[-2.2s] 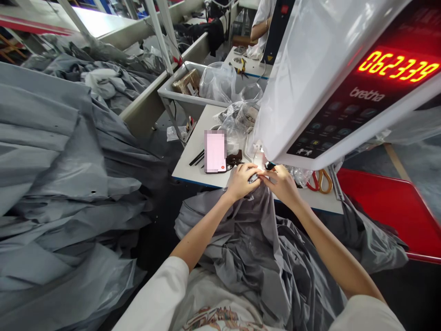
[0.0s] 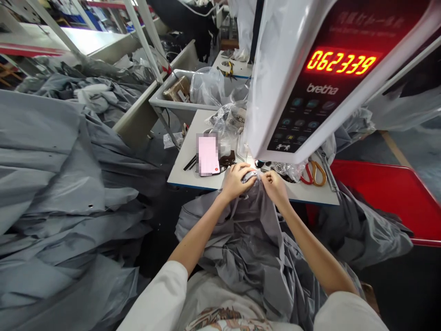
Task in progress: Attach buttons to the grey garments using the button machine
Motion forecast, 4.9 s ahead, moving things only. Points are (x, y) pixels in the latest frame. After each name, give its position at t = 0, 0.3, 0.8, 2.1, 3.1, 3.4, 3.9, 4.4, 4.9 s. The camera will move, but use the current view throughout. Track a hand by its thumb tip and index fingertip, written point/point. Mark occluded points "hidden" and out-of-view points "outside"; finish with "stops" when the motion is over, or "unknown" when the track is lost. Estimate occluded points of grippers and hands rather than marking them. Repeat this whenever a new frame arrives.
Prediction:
grey garment: (249, 239) (249, 237) (250, 238) (261, 258) (265, 258) (266, 253) (261, 253) (262, 259) (262, 259)
left hand: (254, 178)/(254, 171) (254, 178)/(254, 171) (255, 178)/(254, 171) (242, 224)/(241, 227) (250, 216)/(248, 216) (242, 206)/(242, 208) (241, 219)/(230, 227) (248, 227)/(234, 235) (247, 227)/(234, 234)
right hand: (262, 174)/(263, 179) (263, 169)/(263, 174) (261, 171)/(262, 174) (270, 220)/(267, 230) (263, 213)/(256, 214) (303, 163)/(295, 162) (297, 150)/(298, 148) (305, 139)/(303, 139) (267, 176)/(268, 176)

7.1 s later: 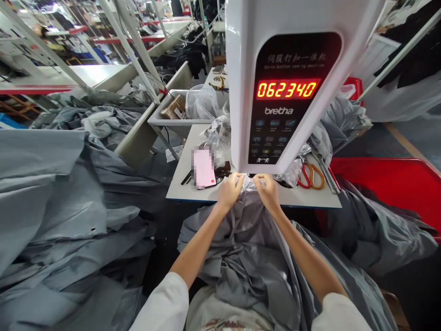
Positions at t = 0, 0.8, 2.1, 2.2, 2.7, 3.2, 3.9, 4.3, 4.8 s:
grey garment: (249, 244) (250, 248) (255, 256) (256, 257) (256, 256) (256, 256) (250, 252) (247, 248) (247, 247)
left hand: (243, 177)/(242, 178) (242, 180)/(249, 181) (249, 186)/(249, 182) stops
right hand: (255, 177)/(254, 179) (256, 179)/(256, 182) (305, 168)/(303, 168) (297, 174)/(292, 173) (291, 173)/(290, 176) (301, 172)/(296, 170) (254, 183)/(250, 183) (251, 182)/(247, 183) (251, 187)/(245, 183)

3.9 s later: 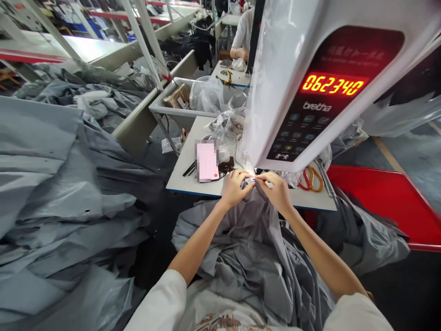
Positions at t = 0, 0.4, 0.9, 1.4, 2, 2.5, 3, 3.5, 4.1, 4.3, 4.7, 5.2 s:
right hand: (259, 179)/(254, 179) (256, 179)/(251, 179) (255, 184)/(249, 179) (261, 190)/(251, 181) (254, 180)/(252, 179) (253, 179)/(253, 179) (275, 168)/(274, 170) unknown

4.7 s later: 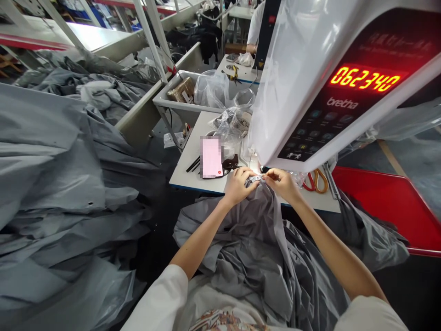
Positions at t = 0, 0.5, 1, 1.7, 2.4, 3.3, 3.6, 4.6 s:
right hand: (264, 177)/(263, 180) (261, 178)/(259, 180) (262, 186)/(254, 180) (262, 186)/(253, 179) (264, 179)/(265, 181) (266, 179)/(267, 181) (266, 179)/(266, 181) (265, 181)/(266, 184)

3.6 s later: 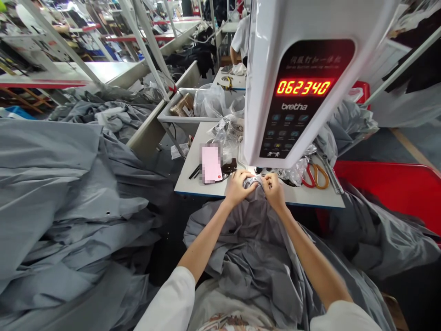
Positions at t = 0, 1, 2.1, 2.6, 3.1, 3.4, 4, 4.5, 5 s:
grey garment: (255, 244) (253, 250) (274, 284) (276, 286) (259, 274) (265, 277) (272, 280) (271, 278) (260, 266)
small black button: hidden hidden (244, 260) hidden hidden hidden (159, 276) hidden hidden
small black button: hidden (257, 180) (265, 264) hidden hidden hidden (170, 278) hidden hidden
left hand: (256, 183)/(254, 177) (254, 184)/(247, 174) (227, 257)/(229, 268) (242, 274)/(252, 263) (159, 235)/(163, 228) (163, 237)/(149, 221) (245, 252)/(252, 253) (245, 244)/(243, 248) (244, 242)/(235, 239)
right hand: (263, 179)/(264, 180) (262, 181)/(264, 184) (284, 264)/(286, 276) (278, 274)/(272, 276) (297, 264)/(288, 250) (319, 282)/(307, 264) (314, 265)/(306, 251) (294, 242)/(289, 249) (293, 247)/(285, 242)

